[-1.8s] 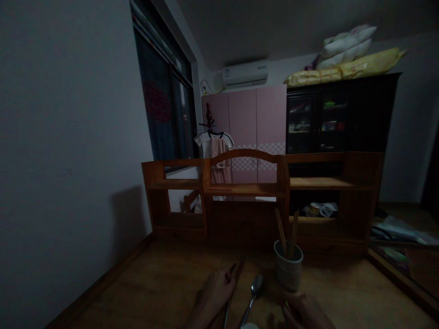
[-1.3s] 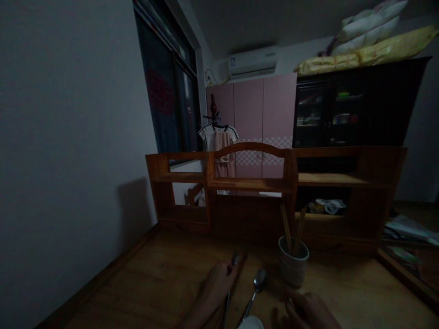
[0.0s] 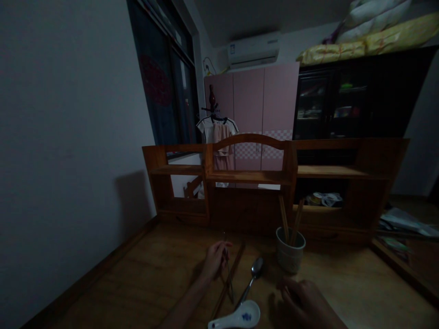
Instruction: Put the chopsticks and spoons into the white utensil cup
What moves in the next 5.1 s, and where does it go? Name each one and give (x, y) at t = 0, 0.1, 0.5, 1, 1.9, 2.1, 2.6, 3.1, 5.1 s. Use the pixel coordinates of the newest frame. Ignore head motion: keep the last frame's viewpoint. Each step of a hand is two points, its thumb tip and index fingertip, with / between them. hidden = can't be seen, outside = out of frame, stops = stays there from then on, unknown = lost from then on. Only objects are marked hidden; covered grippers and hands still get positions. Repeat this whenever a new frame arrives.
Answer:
long thin metal spoon with small round bowl: (225, 268) (224, 267) (229, 268) (232, 267) (232, 268) (231, 270) (233, 269) (232, 268) (234, 280)
pair of brown wooden chopsticks: (230, 278) (230, 278) (230, 278) (230, 278) (230, 278) (230, 278) (230, 278) (230, 278) (218, 266)

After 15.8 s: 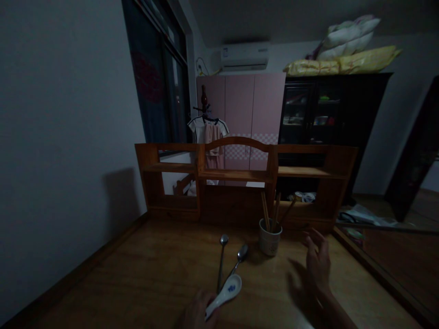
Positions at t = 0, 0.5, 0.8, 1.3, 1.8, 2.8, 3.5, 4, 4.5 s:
metal spoon with large oval bowl: (237, 264) (237, 264) (237, 264) (237, 264) (237, 264) (237, 264) (232, 268) (240, 251) (263, 212)
white ceramic soup spoon with blue pattern: (224, 294) (255, 290) (267, 298) (280, 228) (277, 224) (272, 232) stops
right hand: (311, 238)/(313, 230) (269, 280)/(263, 271) (278, 293)/(271, 282) (296, 230)/(295, 230) (281, 223)/(284, 223) (273, 232)/(278, 238) (262, 230)/(261, 231) (247, 234)/(249, 227) (271, 200)/(275, 209)

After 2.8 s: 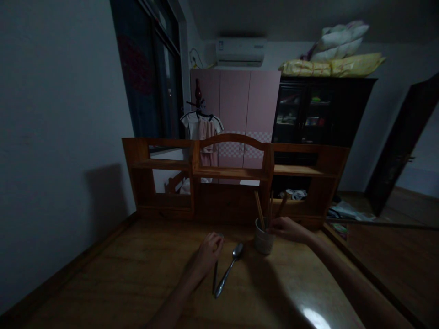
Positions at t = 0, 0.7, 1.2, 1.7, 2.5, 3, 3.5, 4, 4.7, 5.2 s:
metal spoon with large oval bowl: (230, 268) (229, 269) (237, 251) (261, 212) (262, 224) (262, 224) (261, 224) (261, 224) (261, 224) hidden
left hand: (222, 240)/(226, 243) (234, 261)/(227, 257) (233, 254)/(233, 256) (223, 239)/(227, 238) stops
right hand: (269, 231)/(274, 236) (260, 229)/(259, 230) (244, 233)/(246, 226) (269, 199)/(272, 208) (258, 213)/(263, 220) (254, 213)/(263, 220) (273, 230)/(273, 232) (274, 224)/(275, 227) (270, 220)/(270, 223) (259, 213)/(262, 218)

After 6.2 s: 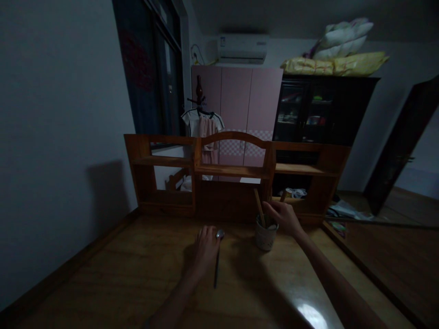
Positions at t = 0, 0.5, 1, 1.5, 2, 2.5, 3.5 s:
long thin metal spoon with small round bowl: (217, 259) (218, 259) (231, 244) (235, 245) (233, 241) (237, 239) (269, 222)
left hand: (219, 236)/(217, 231) (219, 247)/(218, 251) (230, 246)/(233, 242) (234, 247)/(238, 242) (232, 248)/(238, 245) (232, 242)/(231, 249) (223, 243)/(225, 248)
right hand: (266, 205)/(270, 215) (260, 215)/(269, 226) (239, 241)/(237, 232) (249, 238)/(244, 238) (244, 246)/(241, 240) (251, 234)/(247, 237) (270, 213)/(271, 218)

